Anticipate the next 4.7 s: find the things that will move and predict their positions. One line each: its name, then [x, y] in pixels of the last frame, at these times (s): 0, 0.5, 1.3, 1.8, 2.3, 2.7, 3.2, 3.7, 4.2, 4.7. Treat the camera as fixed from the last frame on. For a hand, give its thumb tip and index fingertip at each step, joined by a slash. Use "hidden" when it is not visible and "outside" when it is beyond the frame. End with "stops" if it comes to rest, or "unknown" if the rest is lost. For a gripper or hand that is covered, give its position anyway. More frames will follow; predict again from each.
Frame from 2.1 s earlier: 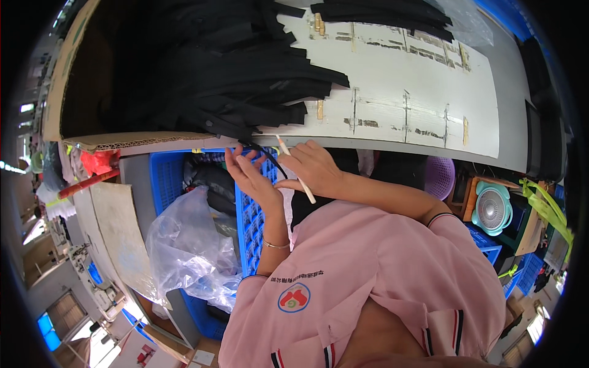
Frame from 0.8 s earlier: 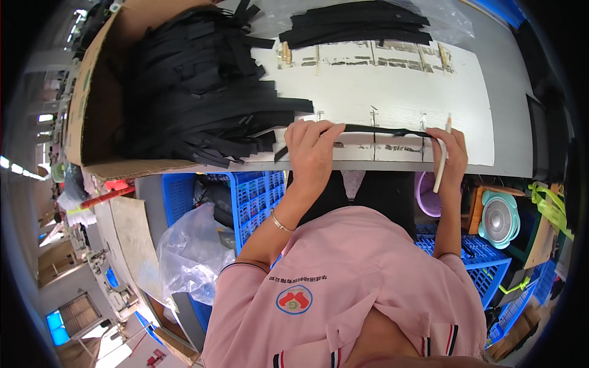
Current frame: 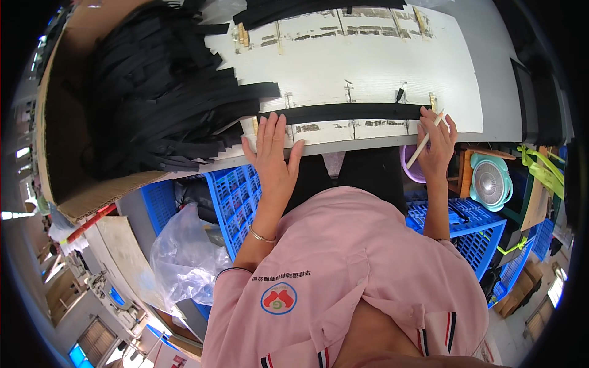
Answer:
white marking pencil: [425, 139] [419, 142] [376, 120] [332, 105] [331, 109] [329, 111] [390, 103] [382, 104] [379, 107] [438, 102]
left hand: [301, 143]/[283, 118] [294, 143]/[276, 118] [304, 142]/[285, 118] [308, 141]/[289, 118] [309, 141]/[289, 118] [309, 142]/[290, 119] [302, 142]/[285, 119] [341, 119]/[340, 109] [341, 116]/[339, 111] [348, 117]/[351, 109]
right hand: [421, 126]/[422, 120] [415, 130]/[417, 123] [353, 112]/[345, 99] [305, 106]/[302, 105] [306, 112]/[304, 115] [304, 115]/[303, 119] [367, 94]/[361, 99] [359, 95]/[355, 99] [356, 104]/[358, 112] [419, 93]/[410, 99]

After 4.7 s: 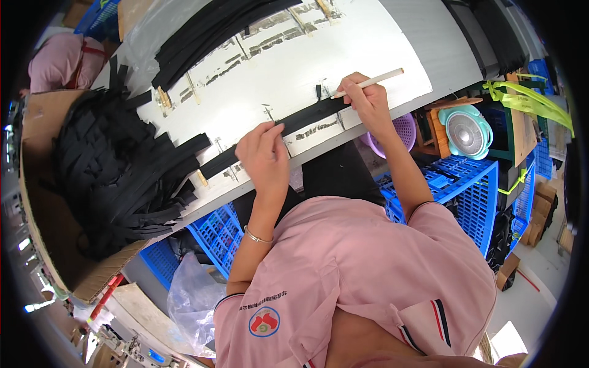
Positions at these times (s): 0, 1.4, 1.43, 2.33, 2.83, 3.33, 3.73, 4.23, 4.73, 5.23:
white marking pencil: [368, 83] [368, 94] [363, 95] [348, 107] [354, 136] [367, 120] [370, 120] [373, 123] [281, 133] [256, 136]
black zipper: [287, 125] [271, 133] [270, 133] [259, 61] stops
black zipper: hidden hidden hidden [199, 147] [241, 134] [273, 119] [277, 129] [276, 130] [262, 140] [274, 133]
black zipper: hidden hidden hidden [210, 137] [217, 130] [227, 131] [224, 124] [217, 122] stops
left hand: [282, 137]/[281, 128] [238, 141]/[239, 119] [218, 150]/[219, 125] [258, 107]/[252, 93] [310, 139]/[305, 114] [287, 142]/[271, 120] [262, 147]/[238, 130] [252, 174]/[221, 160] [254, 173]/[222, 159] unknown
right hand: [344, 82]/[338, 92] [340, 90]/[336, 89] [337, 91]/[335, 87] [328, 97]/[331, 83] [335, 132]/[337, 114] [353, 118]/[353, 103] [356, 114]/[356, 99] [360, 113]/[359, 98] [256, 137]/[250, 136] [234, 145]/[234, 144]

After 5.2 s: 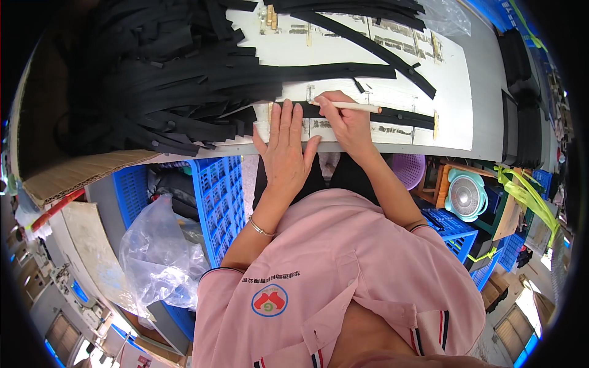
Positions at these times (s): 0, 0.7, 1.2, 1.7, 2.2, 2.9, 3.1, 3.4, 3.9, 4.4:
white marking pencil: [346, 106] [354, 112] [397, 116] [392, 115] [390, 115] [436, 118] [433, 118] [431, 119] [439, 121] [414, 122]
right hand: [321, 102]/[317, 101] [329, 112]/[324, 117] [379, 105]/[372, 107] [373, 104]/[371, 107] [372, 111]/[372, 118] [422, 108]/[413, 111] [419, 108]/[411, 109] [418, 112]/[412, 117] [426, 114]/[416, 120] [398, 112]/[408, 102]

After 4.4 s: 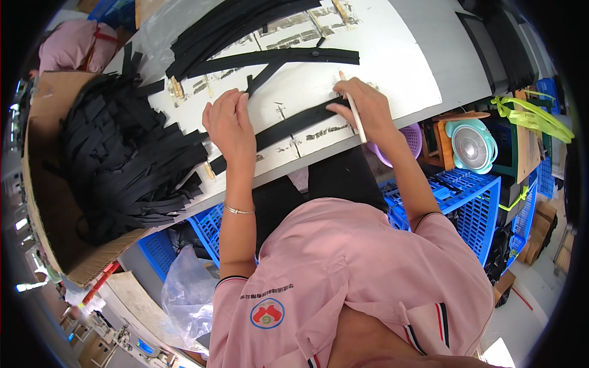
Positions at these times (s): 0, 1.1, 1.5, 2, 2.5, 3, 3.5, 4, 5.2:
white marking pencil: [353, 108] [373, 128] [378, 125] [284, 129] [270, 129] [270, 131] [322, 106] [322, 105] [318, 110]
black zipper: [287, 128] [276, 78] stops
black zipper: [216, 122] [288, 125] [285, 126] [279, 130] [284, 129] stops
left hand: [244, 98]/[240, 96] [304, 127]/[276, 104] [255, 168]/[228, 151] [261, 166]/[230, 150] [262, 165]/[230, 149] [261, 165]/[230, 150] [259, 167]/[229, 151] [256, 167]/[227, 151] [285, 135]/[282, 132]
right hand: [331, 106]/[337, 90] [359, 121]/[358, 106] [365, 117]/[362, 104] [253, 134]/[248, 131] [243, 138]/[244, 135] [246, 147]/[249, 146] [293, 110]/[291, 114] [296, 109]/[295, 111] [296, 122]/[299, 124]

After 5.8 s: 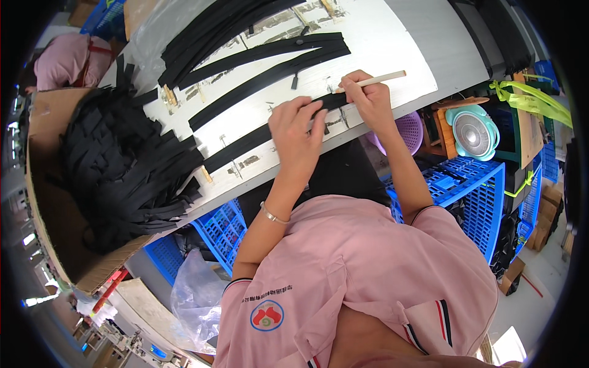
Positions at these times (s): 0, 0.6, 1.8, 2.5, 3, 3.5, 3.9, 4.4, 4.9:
white marking pencil: [370, 81] [367, 86] [344, 77] [384, 123] [386, 123] [283, 129] [264, 132] [264, 135] [287, 131]
black zipper: [272, 131] [272, 131] [259, 66] [264, 62] stops
black zipper: hidden hidden [189, 161] [280, 124] [282, 128] [264, 138] [274, 134] stops
left hand: [322, 114]/[319, 107] [330, 107]/[327, 102] [255, 137]/[254, 136] [275, 148]/[263, 129] [253, 171]/[228, 154] stops
right hand: [343, 81]/[339, 86] [342, 89]/[341, 94] [323, 65]/[328, 54] [367, 112]/[368, 96] [371, 106]/[371, 96] [254, 135]/[249, 132] [242, 140]/[239, 141] [245, 146]/[245, 150] [261, 131]/[255, 124]

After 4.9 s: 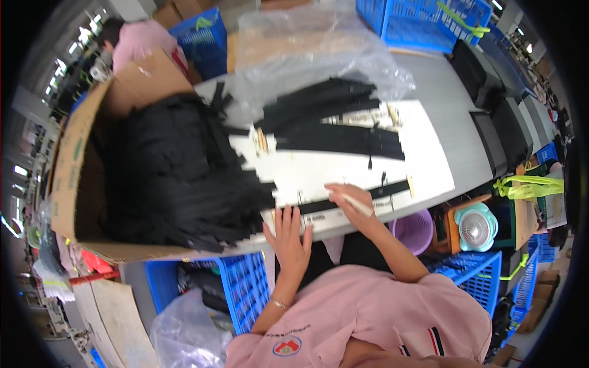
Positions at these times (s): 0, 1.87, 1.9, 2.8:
white marking pencil: [352, 201] [371, 190] [371, 190] [386, 203]
left hand: [308, 228]/[295, 209] [343, 204]/[342, 200] stops
right hand: [333, 196]/[329, 190] [353, 188]/[353, 192] [353, 189]/[353, 192] [363, 200]/[362, 200]

